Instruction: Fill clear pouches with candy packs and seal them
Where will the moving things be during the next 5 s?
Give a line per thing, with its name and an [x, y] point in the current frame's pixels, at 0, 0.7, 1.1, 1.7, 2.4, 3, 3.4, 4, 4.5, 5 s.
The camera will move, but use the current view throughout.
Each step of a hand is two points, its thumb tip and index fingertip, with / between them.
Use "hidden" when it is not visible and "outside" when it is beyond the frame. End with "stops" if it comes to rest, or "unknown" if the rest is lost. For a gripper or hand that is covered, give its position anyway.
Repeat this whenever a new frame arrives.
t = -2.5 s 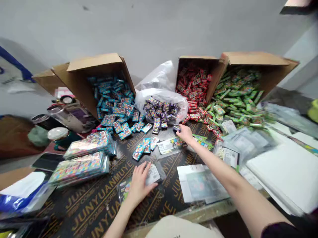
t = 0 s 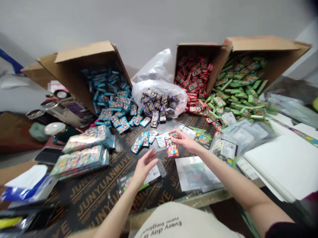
clear pouch with printed card: [141, 180] [140, 182] [144, 175] [142, 177] [135, 183] [146, 175] [148, 176] [148, 176] [145, 175] [160, 183]
red candy pack: [171, 146] [164, 167] [162, 163] hidden hidden hidden hidden hidden hidden hidden
green candy pack: hidden hidden hidden hidden [160, 170] [162, 162] [165, 165] [163, 164] [160, 166] hidden
left hand: [157, 162]/[155, 152] [150, 189]/[147, 161] [152, 177]/[144, 154] [151, 177]/[150, 161] [149, 163]/[153, 161] [152, 182]/[144, 155] [152, 183]/[147, 153] [154, 183]/[147, 152] [153, 182]/[145, 152] [150, 163]/[154, 161]
right hand: [173, 139]/[169, 135] [168, 178]/[163, 157] [164, 177]/[165, 151] [207, 116]/[205, 108] [166, 178]/[158, 160] [168, 174]/[159, 151] [171, 173]/[158, 151] [170, 172]/[158, 143] [167, 181]/[155, 152] [158, 151]/[159, 149]

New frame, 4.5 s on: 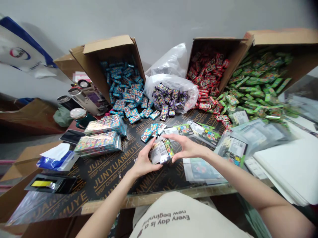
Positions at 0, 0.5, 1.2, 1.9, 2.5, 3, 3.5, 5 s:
clear pouch with printed card: [156, 154] [168, 164] [170, 167] [171, 168] stops
left hand: [161, 164]/[155, 138] [159, 148]/[162, 147] [166, 147]/[163, 146] [166, 149]/[166, 150] [171, 151]/[172, 153] [169, 150]/[174, 149] [169, 150]/[174, 149] [166, 153]/[168, 151]
right hand: [174, 162]/[165, 136] [167, 138]/[168, 137] [176, 145]/[173, 144] [173, 148]/[174, 147] [202, 147]/[202, 147] [200, 153]/[201, 152] [201, 154]/[198, 150] [167, 149]/[171, 149]

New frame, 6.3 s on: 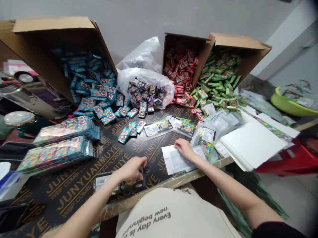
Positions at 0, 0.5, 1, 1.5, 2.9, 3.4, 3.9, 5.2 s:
clear pouch with printed card: [119, 182] [147, 166] [143, 170] [139, 172] [138, 173] [55, 152] [48, 154] [49, 152]
clear pouch with printed card: [158, 128] [158, 128] [158, 128] [158, 128] [158, 128] [158, 128] [158, 128] [137, 165]
left hand: [143, 177]/[146, 167] [142, 151]/[143, 147] [143, 154]/[146, 153] [138, 156]/[143, 152] [138, 166]/[138, 157] [60, 161]/[68, 149] [91, 161]/[93, 150] [141, 164]/[149, 152]
right hand: [177, 146]/[176, 148] [162, 144]/[163, 135] [155, 152]/[151, 146] [139, 139]/[143, 138] [139, 145]/[136, 139] unknown

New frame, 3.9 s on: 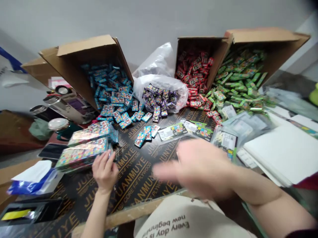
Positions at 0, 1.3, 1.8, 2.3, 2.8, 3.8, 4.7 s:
clear pouch with printed card: [172, 132] [159, 170] [155, 169] [154, 161] [161, 165] [173, 176] [127, 176]
left hand: [115, 162]/[117, 152] [162, 169]/[168, 157] [157, 159]/[160, 156] [149, 153]/[151, 158] [157, 158]/[157, 152] [165, 158]/[164, 157] [115, 175]/[105, 170]

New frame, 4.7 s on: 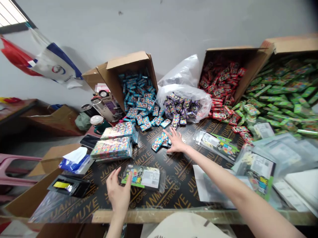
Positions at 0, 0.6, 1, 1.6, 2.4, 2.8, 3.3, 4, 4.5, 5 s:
clear pouch with printed card: [143, 177] [134, 178] [135, 176] [151, 187] [158, 169] [160, 170] [161, 169] [152, 175] stops
blue candy pack: [165, 139] [163, 163] [172, 166] [178, 165] [179, 163] hidden hidden hidden hidden hidden
purple candy pack: hidden hidden hidden hidden hidden hidden hidden [182, 138] [175, 164] [177, 177]
left hand: [132, 173]/[125, 166] [162, 155]/[158, 149] [157, 183]/[156, 158] [165, 202]/[166, 170] [170, 175]/[165, 151] [171, 178]/[177, 163] [176, 177]/[177, 163] [173, 154]/[172, 148] [171, 159]/[168, 146] [176, 167]/[171, 148]
right hand: [167, 150]/[165, 130] [173, 174]/[173, 158] [175, 177]/[169, 157] [178, 176]/[177, 156] [179, 178]/[182, 151] [207, 118]/[212, 110] [207, 118]/[209, 112] [179, 146]/[179, 126] [183, 177]/[178, 154] [181, 186]/[172, 162]

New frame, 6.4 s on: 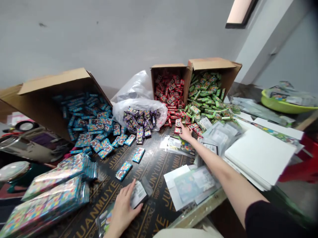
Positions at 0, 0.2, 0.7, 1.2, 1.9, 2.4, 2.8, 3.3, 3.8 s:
clear pouch with printed card: [123, 207] [121, 208] [114, 218] [118, 210] [126, 205] [127, 201] [128, 206] stops
red candy pack: [178, 130] [161, 146] [143, 185] [148, 186] hidden hidden hidden hidden hidden
green candy pack: hidden hidden hidden hidden hidden hidden [154, 161] [141, 178] [150, 180]
left hand: [138, 200]/[134, 178] [145, 188]/[137, 169] [143, 186]/[147, 187] [137, 209]/[129, 178] [141, 198]/[134, 176] [141, 199]/[137, 181] [142, 182]/[140, 172] [141, 189]/[144, 188] [138, 213]/[131, 181]
right hand: [178, 133]/[178, 123] [162, 146]/[163, 146] [148, 199]/[139, 172] [152, 199]/[141, 175] [173, 140]/[172, 133] unknown

